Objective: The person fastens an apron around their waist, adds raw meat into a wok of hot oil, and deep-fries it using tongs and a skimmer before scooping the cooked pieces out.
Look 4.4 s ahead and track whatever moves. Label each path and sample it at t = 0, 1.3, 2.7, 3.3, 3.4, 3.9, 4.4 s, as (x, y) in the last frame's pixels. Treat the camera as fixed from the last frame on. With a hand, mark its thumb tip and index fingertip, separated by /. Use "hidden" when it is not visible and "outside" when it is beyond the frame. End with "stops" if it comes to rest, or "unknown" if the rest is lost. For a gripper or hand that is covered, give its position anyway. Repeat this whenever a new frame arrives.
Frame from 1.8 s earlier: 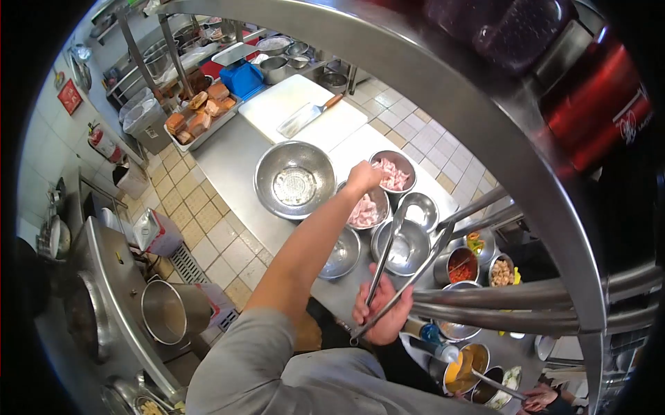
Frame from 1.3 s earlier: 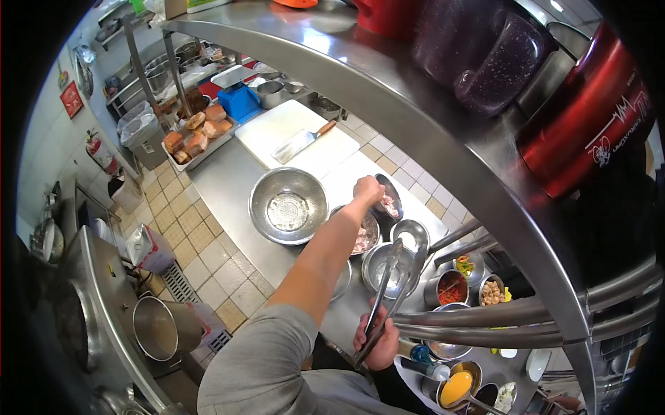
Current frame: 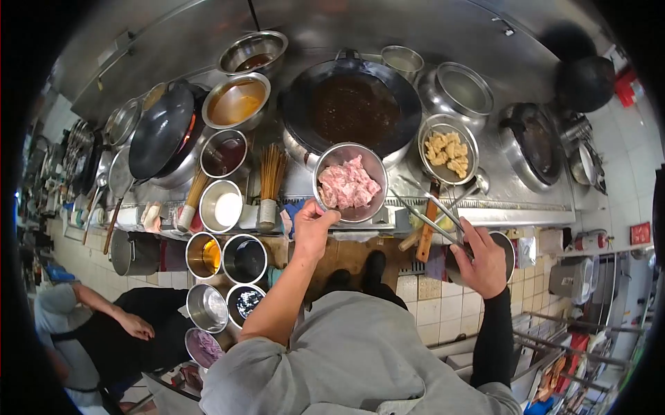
metal tongs: (434, 215) (406, 103) (351, 158) (376, 128) (375, 132) (365, 138) (343, 145)
small steel bowl for raw meat chunks: (350, 183) (298, 168) (311, 169) (293, 172) stops
left hand: (337, 217)/(326, 220) (297, 192)/(290, 199) (305, 199)/(297, 207) (293, 196)/(284, 204) stops
right hand: (459, 249)/(465, 222) (442, 122)/(436, 102) (384, 166)/(379, 150) (403, 140)/(401, 126) (399, 143)/(398, 131) (392, 149)/(388, 128) (376, 142)/(365, 128)

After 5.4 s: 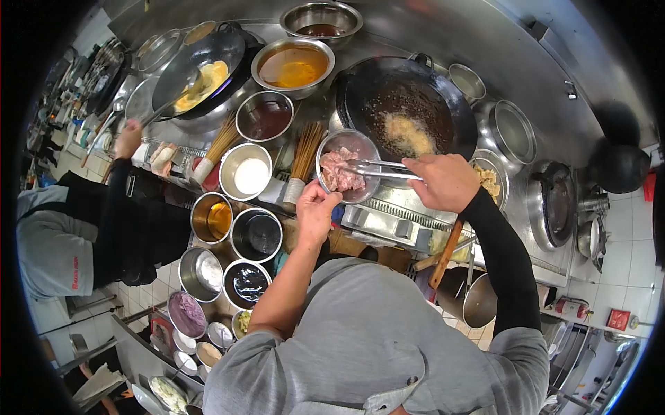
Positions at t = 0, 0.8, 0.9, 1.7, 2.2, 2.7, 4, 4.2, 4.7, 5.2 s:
metal tongs: (384, 169) (469, 157) (469, 159) (407, 159) (404, 144) (405, 165) (408, 121) (401, 121) (377, 145) (386, 119)
small steel bowl for raw meat chunks: (348, 166) (342, 168) (342, 169) (349, 168) (335, 150) (330, 154) (331, 172) (326, 166) (331, 154) (333, 146)
left hand: (337, 192)/(327, 200) (332, 194)/(322, 200) (331, 195)/(321, 201) (338, 197)/(327, 204) (328, 182)/(319, 188) (325, 186)/(313, 194) (328, 201)/(318, 210) (321, 195)/(311, 204) (322, 185)/(311, 192) (327, 175)/(315, 185)
right hand: (420, 184)/(415, 164) (482, 173)/(485, 167) (482, 175)/(486, 168) (447, 174)/(440, 157) (442, 162)/(432, 140) (450, 182)/(439, 153) (435, 129)/(437, 122) (422, 131)/(430, 123) (412, 153)/(402, 131) (436, 137)/(426, 113)

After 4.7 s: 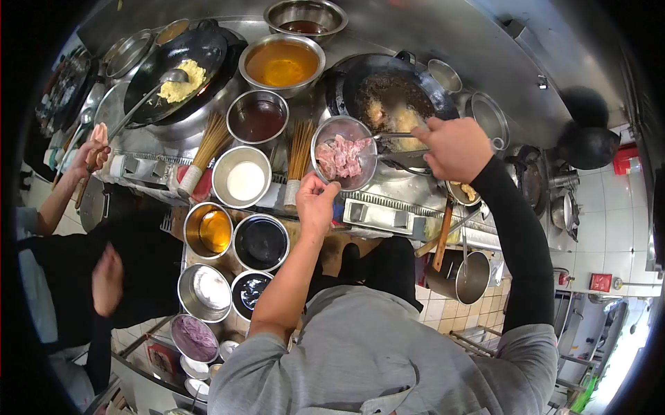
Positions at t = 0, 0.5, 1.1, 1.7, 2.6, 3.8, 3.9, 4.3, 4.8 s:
metal tongs: (400, 144) (415, 122) (417, 88) (437, 82) (443, 127) (423, 147) (428, 140) (411, 107) (407, 89)
small steel bowl for raw meat chunks: (344, 154) (344, 145) (340, 152) (348, 154) (355, 154) (372, 155) (367, 156) (352, 156) (352, 159)
left hand: (336, 185)/(326, 193) (339, 174)/(328, 185) (334, 180)/(325, 188) (343, 185)/(333, 195) (352, 182)/(345, 192) (361, 184)/(353, 190) (358, 185)/(350, 191) (350, 181)/(343, 192) (349, 186)/(341, 196)
right hand: (433, 152)/(423, 132) (461, 139)/(451, 118) (441, 97)/(445, 91) (450, 99)/(453, 92) (470, 141)/(464, 127) (454, 154)/(445, 138) (456, 149)/(447, 133) (440, 116)/(433, 104) (428, 105)/(428, 96)

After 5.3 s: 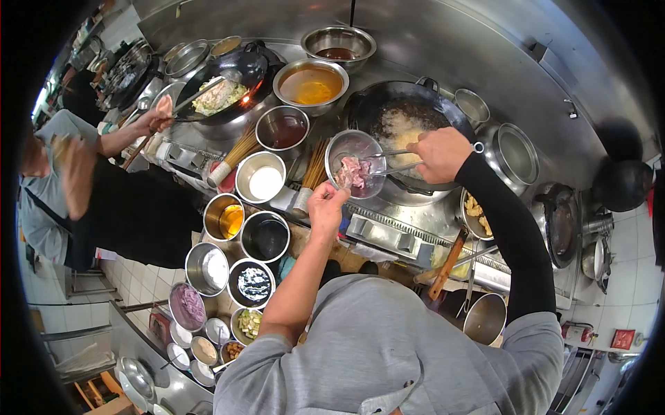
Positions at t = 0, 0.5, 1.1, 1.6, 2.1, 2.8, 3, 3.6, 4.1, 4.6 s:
metal tongs: (393, 162) (412, 146) (410, 132) (408, 138) (410, 113) (426, 148) (468, 142) (470, 123) (419, 165) (468, 163)
small steel bowl for raw meat chunks: (355, 164) (345, 163) (346, 164) (347, 164) (343, 168) (368, 164) (361, 163) (354, 163) (363, 156) (328, 168)
left hand: (346, 189)/(338, 198) (339, 188)/(331, 195) (341, 191)/(333, 198) (342, 190)/(334, 197) (337, 193)/(330, 201) (359, 191)/(349, 197) (351, 189)/(342, 196) (347, 192)/(339, 197) (360, 188)/(353, 194) (324, 195)/(315, 202)
right hand: (427, 165)/(424, 153) (441, 152)/(437, 142) (433, 145)/(431, 133) (438, 148)/(432, 135) (432, 124)/(435, 118) (466, 162)/(458, 144) (493, 155)/(491, 148) (488, 146)/(491, 135) (450, 181)/(449, 168) (480, 179)/(485, 175)

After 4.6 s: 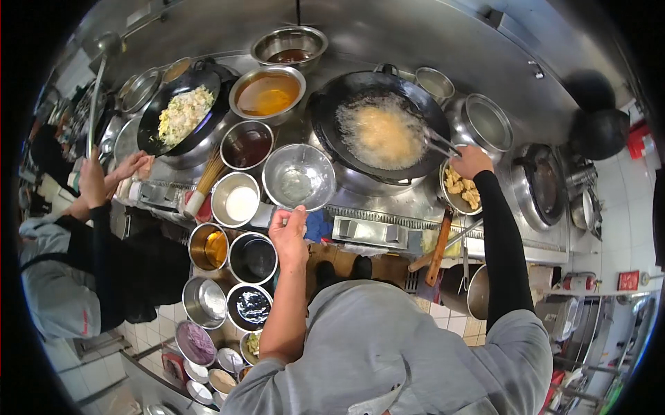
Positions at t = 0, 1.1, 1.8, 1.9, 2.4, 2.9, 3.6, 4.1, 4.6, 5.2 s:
metal tongs: (441, 144) outside outside outside outside outside (465, 247) (426, 163) (419, 95) (423, 83)
small steel bowl for raw meat chunks: (299, 178) (481, 385) outside outside outside outside hidden hidden hidden hidden
small steel bowl of raw chicken wings: hidden outside outside outside outside outside (401, 214) (349, 167) (328, 164) (315, 159)
left hand: (301, 209)/(293, 218) (474, 386)/(472, 384) outside outside outside (474, 411)/(471, 405) (368, 228)/(354, 237) (326, 191)/(321, 202) (314, 187)/(314, 196) (301, 186)/(300, 198)
right hand: (456, 159)/(461, 153) outside outside outside outside outside (497, 279)/(500, 247) (469, 173)/(458, 158) (442, 105)/(439, 98) (447, 99)/(449, 90)

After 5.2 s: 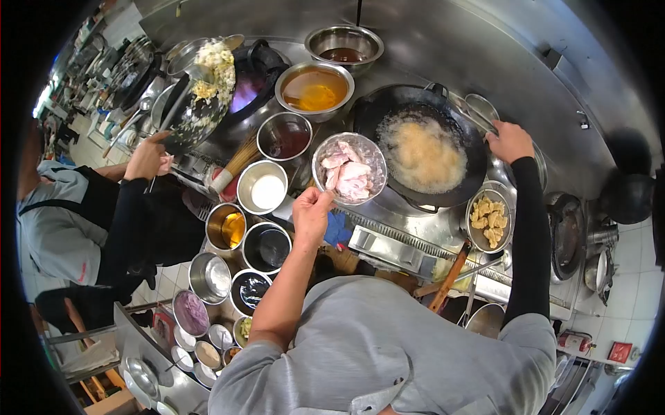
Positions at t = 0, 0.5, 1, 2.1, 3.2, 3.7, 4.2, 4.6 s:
metal tongs: (471, 114) (398, 157) (420, 116) (412, 168) (451, 120) (428, 148) (469, 143) (470, 125)
small steel bowl of raw chicken wings: (349, 168) (368, 166) (348, 162) (362, 166) (351, 171) (367, 158) (363, 160) (346, 162)
left hand: (329, 192)/(326, 203) (346, 186)/(341, 196) (334, 182)/(330, 192) (343, 191)/(339, 201) (334, 194)/(333, 206) (348, 181)/(347, 194) (342, 183)/(341, 195) (330, 188)/(329, 198)
right hand: (491, 136)/(495, 127) (434, 170)/(422, 148) (452, 132)/(448, 119) (449, 176)/(444, 163) (473, 139)/(473, 127) (457, 166)/(453, 149) (485, 152)/(490, 148) (484, 143)/(490, 139)

